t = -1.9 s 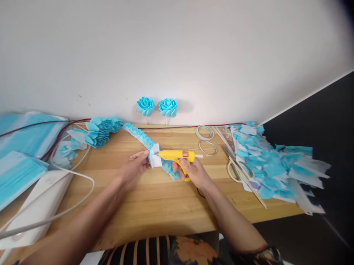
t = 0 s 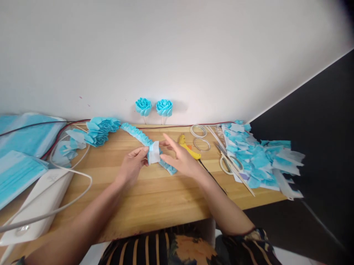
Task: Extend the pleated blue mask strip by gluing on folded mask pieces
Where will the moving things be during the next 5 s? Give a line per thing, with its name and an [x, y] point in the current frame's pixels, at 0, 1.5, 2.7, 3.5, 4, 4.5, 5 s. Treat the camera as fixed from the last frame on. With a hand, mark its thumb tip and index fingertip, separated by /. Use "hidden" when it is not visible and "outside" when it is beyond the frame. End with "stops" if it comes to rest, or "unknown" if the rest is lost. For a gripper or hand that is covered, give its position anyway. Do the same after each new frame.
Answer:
small blue and white mask piece: [154, 152] [154, 151] [151, 148] [151, 146] [152, 146] [153, 150] [157, 149]
right hand: [162, 156]/[163, 133] [155, 153]/[156, 136] [159, 152]/[159, 133] [154, 155]/[152, 156] [156, 151]/[158, 152] [162, 148]/[158, 140] [155, 156]/[154, 138]

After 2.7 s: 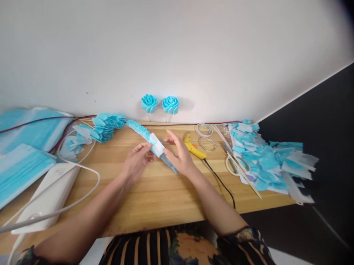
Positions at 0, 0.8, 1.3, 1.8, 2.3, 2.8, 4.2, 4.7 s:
left hand: [154, 144]/[152, 148] [155, 146]/[154, 150] [157, 147]/[154, 151] [156, 146]/[154, 150] [160, 149]/[159, 152] [161, 150]/[158, 153] stops
right hand: [165, 150]/[165, 131] [159, 153]/[157, 154] [161, 149]/[163, 150] [168, 146]/[164, 138] [160, 154]/[160, 136] [162, 151]/[160, 137] [161, 149]/[162, 150] [160, 150]/[162, 151]

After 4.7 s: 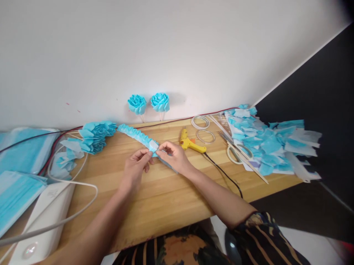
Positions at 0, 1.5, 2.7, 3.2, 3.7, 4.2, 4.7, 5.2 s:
yellow hot glue gun: [191, 144] [191, 144] [191, 144] [191, 144] [186, 142] [203, 132] [190, 151] [187, 153]
small blue and white mask piece: [154, 148] [159, 147] [157, 151] [154, 150] [154, 150] [155, 150] [159, 153] [160, 154]
left hand: [154, 152]/[152, 154] [160, 156]/[157, 156] [154, 154]/[153, 154] [152, 151]/[150, 156] [152, 151]/[148, 158] [154, 152]/[151, 158] [157, 154]/[154, 162] [158, 155]/[155, 161]
right hand: [156, 152]/[159, 153] [160, 149]/[159, 135] [158, 153]/[157, 136] [161, 147]/[158, 134] [196, 150]/[188, 139] [200, 137]/[193, 136] [195, 149]/[178, 149] [191, 154]/[174, 150]

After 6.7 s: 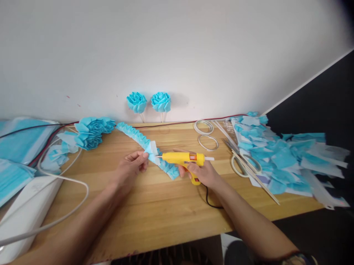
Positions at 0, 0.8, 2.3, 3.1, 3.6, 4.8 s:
yellow hot glue gun: [184, 160] [187, 162] [199, 167] stops
right hand: [184, 164]/[171, 155] [185, 177]/[177, 147] [156, 162]/[155, 136] [162, 156]/[163, 131] [167, 149]/[166, 130] [157, 163]/[154, 142]

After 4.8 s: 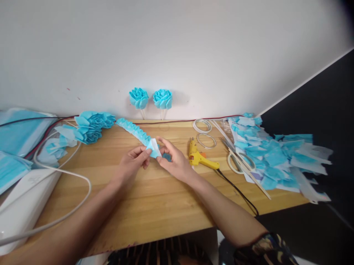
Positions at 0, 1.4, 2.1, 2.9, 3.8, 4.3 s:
small blue and white mask piece: [154, 148] [158, 161] [156, 162] [156, 161] [150, 153] [151, 154]
left hand: [152, 149]/[150, 157] [160, 158]/[159, 164] [155, 156]/[156, 160] [157, 156]/[155, 162] [151, 148]/[148, 155] [153, 149]/[151, 154]
right hand: [158, 157]/[156, 137] [161, 153]/[158, 134] [162, 154]/[152, 142] [159, 157]/[154, 141] [163, 155]/[155, 146] [157, 159]/[151, 161]

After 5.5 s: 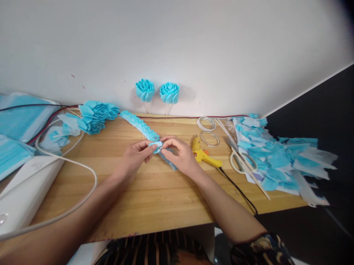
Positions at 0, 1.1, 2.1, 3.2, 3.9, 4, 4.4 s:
yellow hot glue gun: [204, 155] [204, 155] [204, 155] [198, 152] [195, 145] [195, 148] [191, 149]
right hand: [162, 150]/[163, 150] [164, 146]/[163, 143] [163, 149]/[165, 150] [208, 163]/[196, 148] [200, 142]/[188, 139] [199, 145]/[185, 138] [195, 146]/[183, 141]

